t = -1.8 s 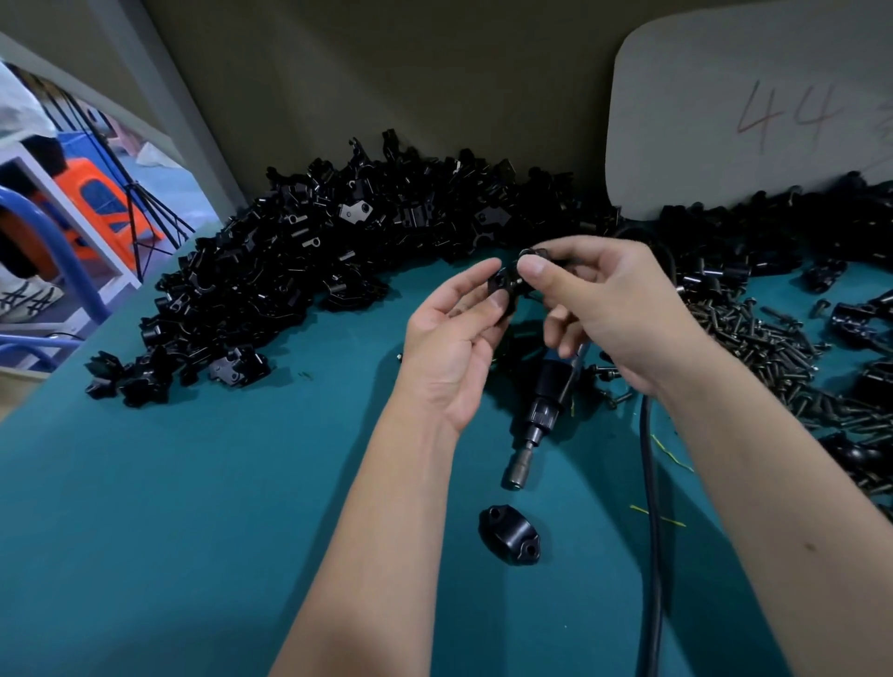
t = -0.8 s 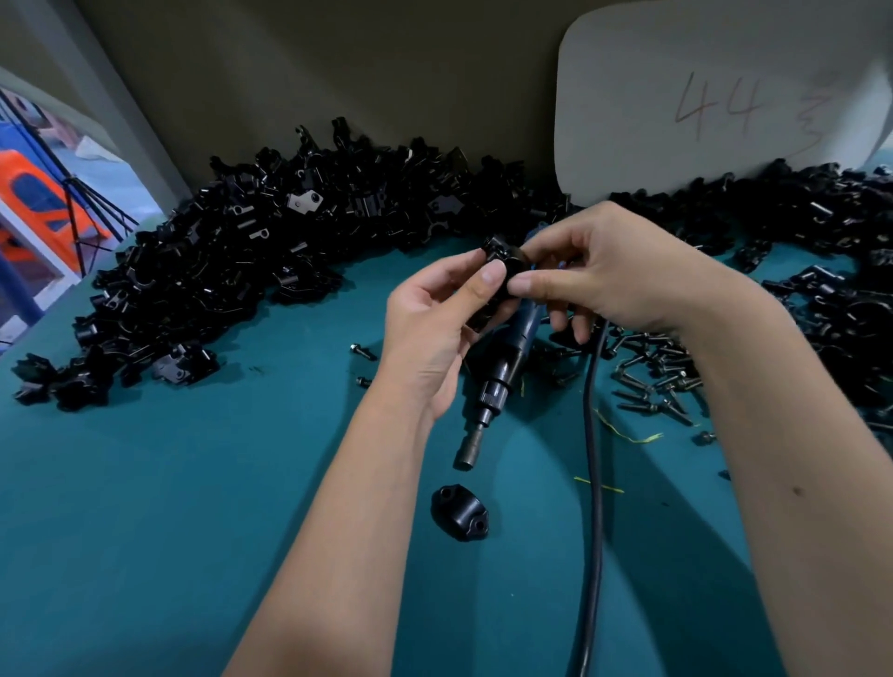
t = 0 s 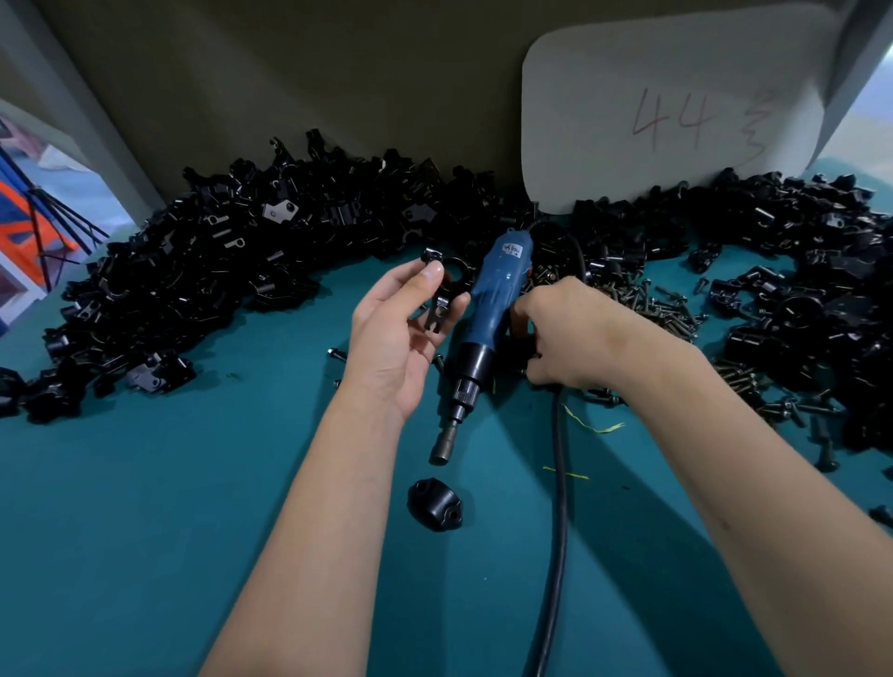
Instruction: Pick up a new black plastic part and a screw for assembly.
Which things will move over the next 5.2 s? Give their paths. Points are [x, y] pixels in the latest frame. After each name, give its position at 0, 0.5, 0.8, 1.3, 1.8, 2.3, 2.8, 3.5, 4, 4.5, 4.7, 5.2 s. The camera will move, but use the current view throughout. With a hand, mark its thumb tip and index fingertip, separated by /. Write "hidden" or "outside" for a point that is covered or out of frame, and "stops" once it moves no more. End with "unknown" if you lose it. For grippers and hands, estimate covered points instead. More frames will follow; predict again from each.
black bracket body: [437, 290] [443, 297] [455, 290] [436, 300] [453, 301] [429, 313] [427, 312] [430, 304] [426, 301] [419, 294] [426, 298] [442, 298]
black curved clamp cap: [455, 282] [461, 286] [473, 278] [453, 290] [474, 288] [450, 294] [448, 293] [451, 286] [446, 283] [437, 274] [444, 282] [461, 282]
small metal screw: hidden [519, 317] [460, 258] [436, 263] [459, 262] [426, 266] [423, 269] [429, 258] [422, 254] [411, 249] [422, 250] hidden
left hand: [443, 271]/[439, 268] [448, 280]/[444, 272] [467, 290]/[458, 269] [451, 286]/[442, 270] [453, 285]/[458, 281] [428, 290]/[439, 288] [424, 286]/[445, 282] [427, 279]/[457, 275] [423, 271]/[452, 267] [414, 267]/[444, 260] [427, 270]/[453, 265] [442, 274]/[463, 261]
right hand: [534, 368]/[534, 344] [522, 317]/[529, 315] [465, 242]/[484, 259] [446, 260]/[448, 256] [471, 239]/[520, 267] [460, 271]/[459, 273] [461, 278]/[449, 275] [448, 263]/[461, 275] [447, 252]/[455, 267] [444, 250]/[432, 253] [433, 256]/[447, 267] [452, 241]/[443, 240]

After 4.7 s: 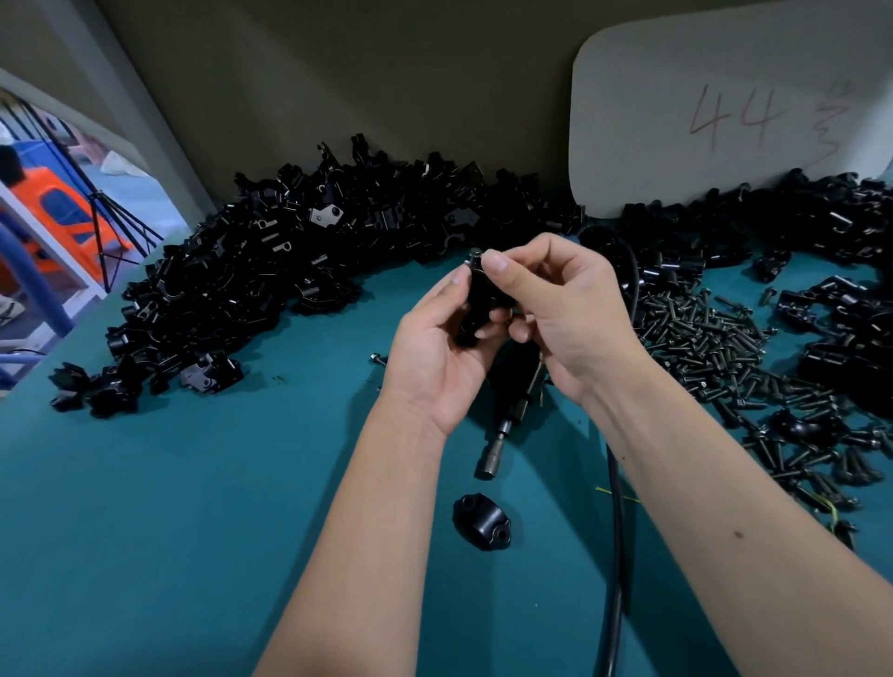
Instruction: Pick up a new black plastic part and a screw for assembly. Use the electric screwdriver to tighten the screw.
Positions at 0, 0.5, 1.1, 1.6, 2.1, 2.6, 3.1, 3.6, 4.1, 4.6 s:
blue electric screwdriver: [522, 368] [522, 368] [522, 368] [522, 368] [522, 368] [522, 368] [522, 368] [528, 342] [619, 271] [657, 293]
black bracket body: [476, 306] [490, 306] [503, 310] [499, 312] [493, 306] [459, 289] [443, 292] [443, 325] [445, 358] [458, 378]
black curved clamp cap: [495, 290] [512, 290] [521, 291] [517, 294] [512, 288] [481, 270] [467, 292] [449, 304] [466, 351] [474, 374]
small metal screw: [473, 257] hidden hidden hidden hidden [458, 252] [454, 269] [450, 285] [469, 316] hidden
left hand: [477, 277]/[505, 272] [491, 281]/[513, 268] [507, 288]/[507, 270] [504, 288]/[501, 276] [501, 289]/[493, 279] [461, 274]/[462, 271] [467, 269]/[463, 294] [439, 285]/[443, 317] [471, 329]/[450, 358] [481, 358]/[464, 376]
right hand: [485, 263]/[499, 274] [504, 248]/[494, 247] [500, 245]/[516, 270] [495, 253]/[500, 263] [507, 249]/[498, 254] [476, 283]/[486, 254] [484, 281]/[498, 267] [501, 323]/[572, 294] [643, 187]/[614, 227] [680, 216]/[656, 250]

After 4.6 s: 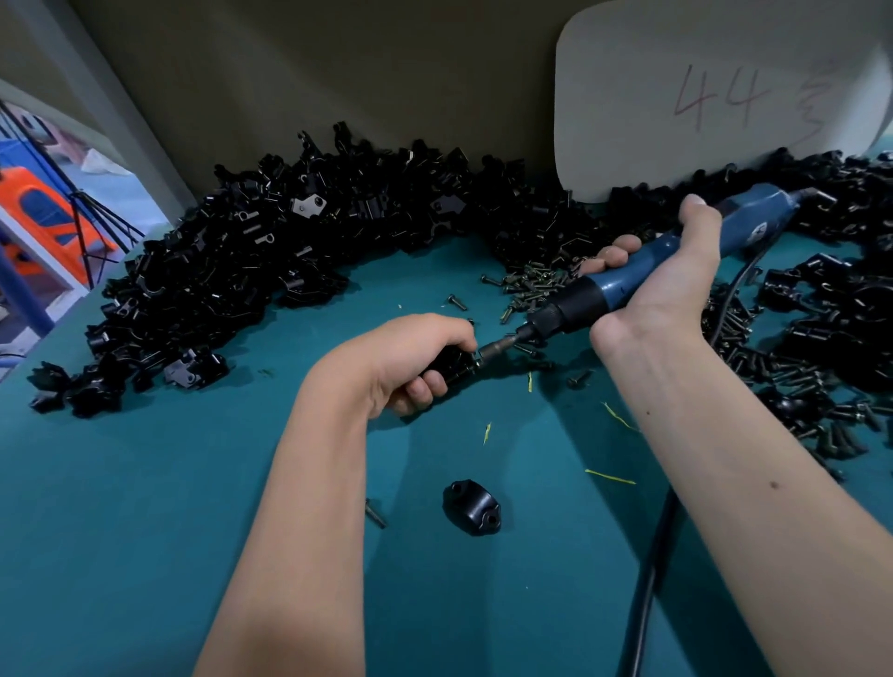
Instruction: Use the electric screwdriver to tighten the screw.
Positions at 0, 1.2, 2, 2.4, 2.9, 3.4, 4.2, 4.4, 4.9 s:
black bracket body: [446, 366] [448, 364] [449, 374] [437, 334] [446, 359] [448, 359] stops
black curved clamp cap: [462, 362] [461, 358] [464, 368] [453, 327] [460, 349] stops
left hand: [469, 345]/[452, 363] [474, 341]/[457, 361] [480, 348]/[458, 372] [482, 333]/[450, 344] [500, 379]/[450, 368] stops
right hand: [665, 195]/[642, 231] [650, 202]/[643, 234] [678, 184]/[643, 227] [692, 196]/[644, 240] [682, 205]/[649, 245] [678, 203]/[649, 240] [674, 215]/[650, 245] stops

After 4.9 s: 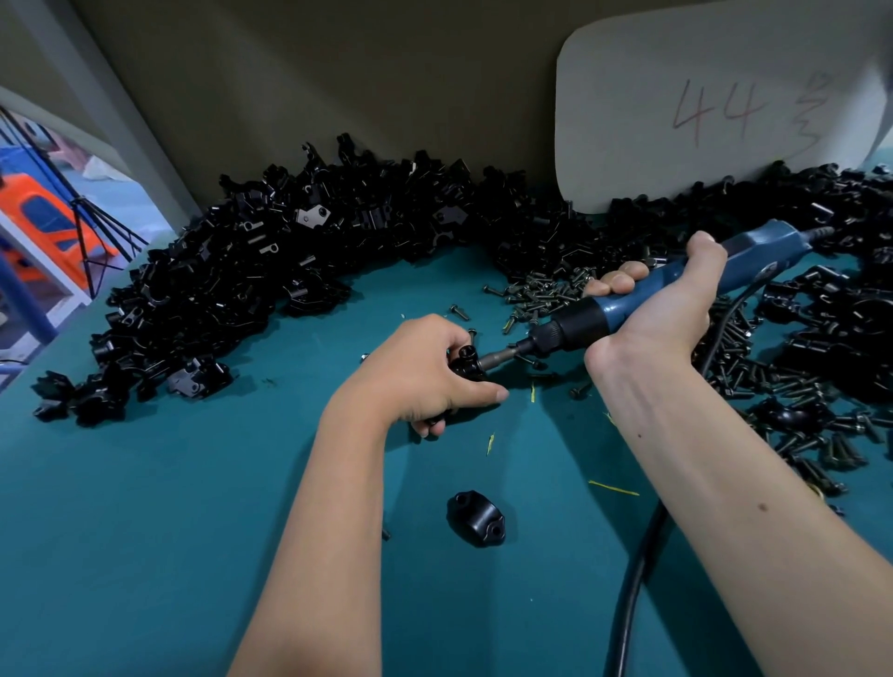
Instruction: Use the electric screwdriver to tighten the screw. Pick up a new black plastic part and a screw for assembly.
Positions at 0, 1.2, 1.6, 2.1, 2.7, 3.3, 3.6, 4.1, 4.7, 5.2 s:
blue electric screwdriver: [646, 293] [645, 294] [648, 292] [655, 286] [632, 268] [528, 328] [499, 359] stops
black bracket body: [458, 367] [460, 366] [461, 360] [469, 342] [430, 341] [426, 342] [421, 318] [433, 283] hidden hidden
black curved clamp cap: [467, 360] [468, 359] [469, 353] [480, 336] [446, 319] [443, 315] [411, 302] [444, 279] hidden hidden
left hand: [503, 390]/[454, 375] [505, 389]/[454, 377] [512, 380]/[454, 368] [520, 357]/[455, 345] [443, 272]/[434, 319] [431, 285]/[438, 317] [458, 294]/[429, 316] [492, 272]/[464, 295] [891, 240]/[864, 255] [749, 277]/[749, 272]
right hand: [676, 231]/[653, 258] [675, 230]/[658, 256] [677, 231]/[655, 256] [706, 215]/[657, 252] [629, 178]/[617, 221] [507, 278]/[536, 302] [520, 272]/[529, 325] [493, 265]/[469, 283] outside [785, 234]/[748, 237]

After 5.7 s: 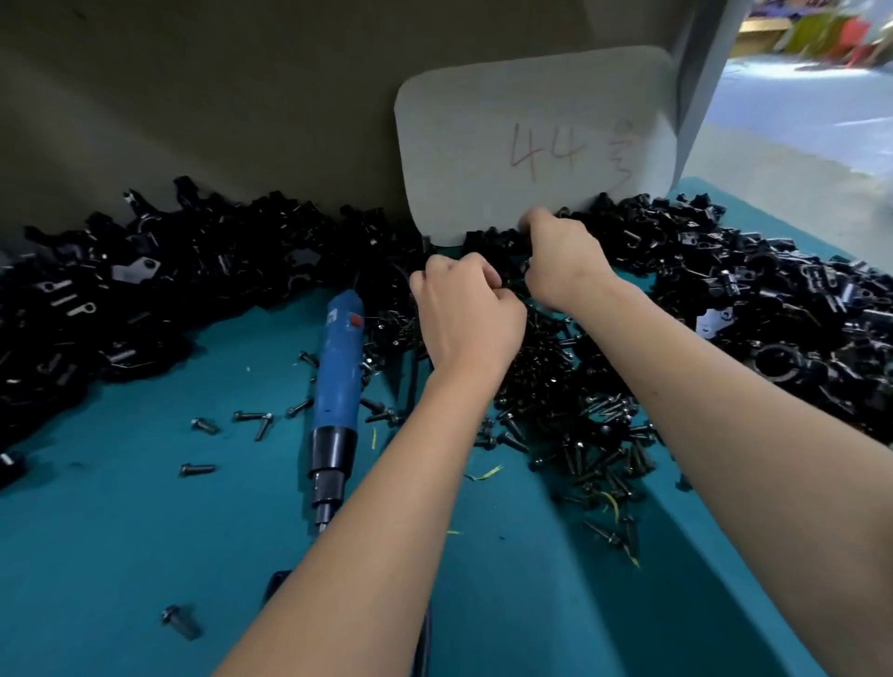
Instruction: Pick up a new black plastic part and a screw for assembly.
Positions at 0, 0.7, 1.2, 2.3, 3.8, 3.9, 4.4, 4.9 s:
black bracket body: hidden [201, 361] [278, 332] [304, 324] [283, 302] [283, 307] [258, 333] [290, 346]
black curved clamp cap: hidden [265, 318] [350, 280] [325, 302] [339, 272] [328, 275] [323, 276] [301, 288]
left hand: [487, 290]/[499, 282] [202, 370]/[192, 352] [264, 330]/[283, 318] [320, 337]/[306, 311] [279, 318]/[268, 301] [273, 321]/[268, 296] [286, 333]/[298, 297] [273, 340]/[292, 305]
right hand: [537, 267]/[531, 236] [244, 332]/[245, 310] [355, 274]/[341, 273] [328, 288]/[308, 286] [348, 266]/[326, 262] [336, 276]/[324, 252] [333, 275]/[324, 257] [313, 290]/[306, 269]

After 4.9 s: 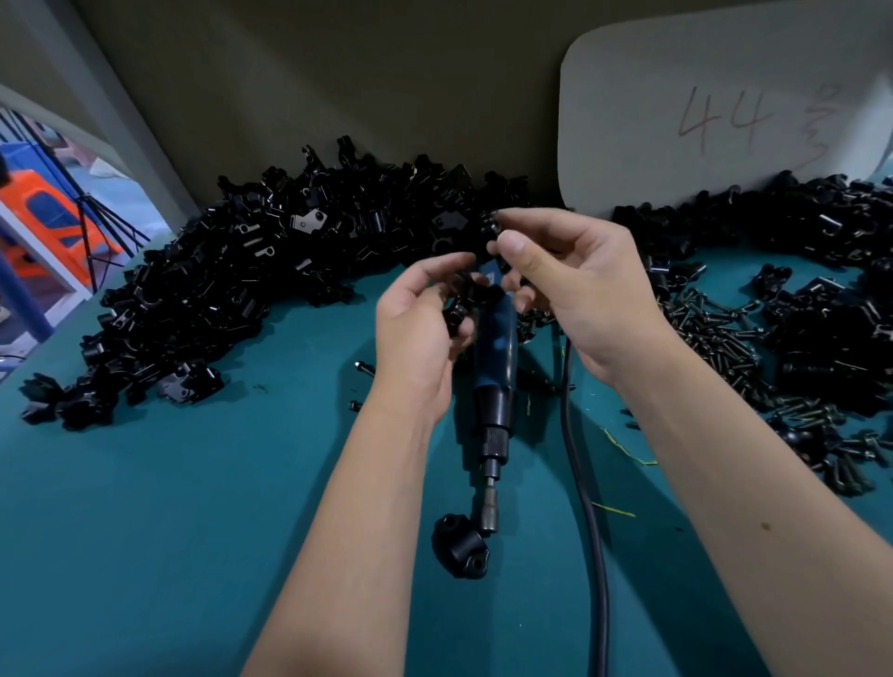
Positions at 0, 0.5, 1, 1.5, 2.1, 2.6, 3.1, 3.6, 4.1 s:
black bracket body: [459, 303] [478, 297] [474, 288] [487, 290] [511, 295] [530, 304] [521, 300] [526, 291] [538, 293]
black curved clamp cap: [491, 244] [493, 272] [492, 274] [507, 279] [536, 284] [548, 289] [536, 288] [544, 281] [556, 284]
small metal screw: hidden hidden hidden hidden [651, 300] [549, 271] [532, 274] [542, 263] [542, 262]
left hand: [441, 296]/[469, 261] [475, 262]/[492, 261] [481, 263]/[478, 266] [494, 268]/[493, 269] [521, 274]/[515, 278] [546, 293]/[537, 280] [536, 287]/[522, 279] [537, 281]/[525, 274] [549, 287]/[540, 277]
right hand: [504, 246]/[498, 225] [494, 275]/[495, 257] [506, 273]/[490, 244] [520, 266]/[509, 253] [669, 301]/[650, 304] [545, 254]/[563, 271] [546, 277]/[550, 289] [549, 251]/[559, 258] [540, 241]/[596, 285]

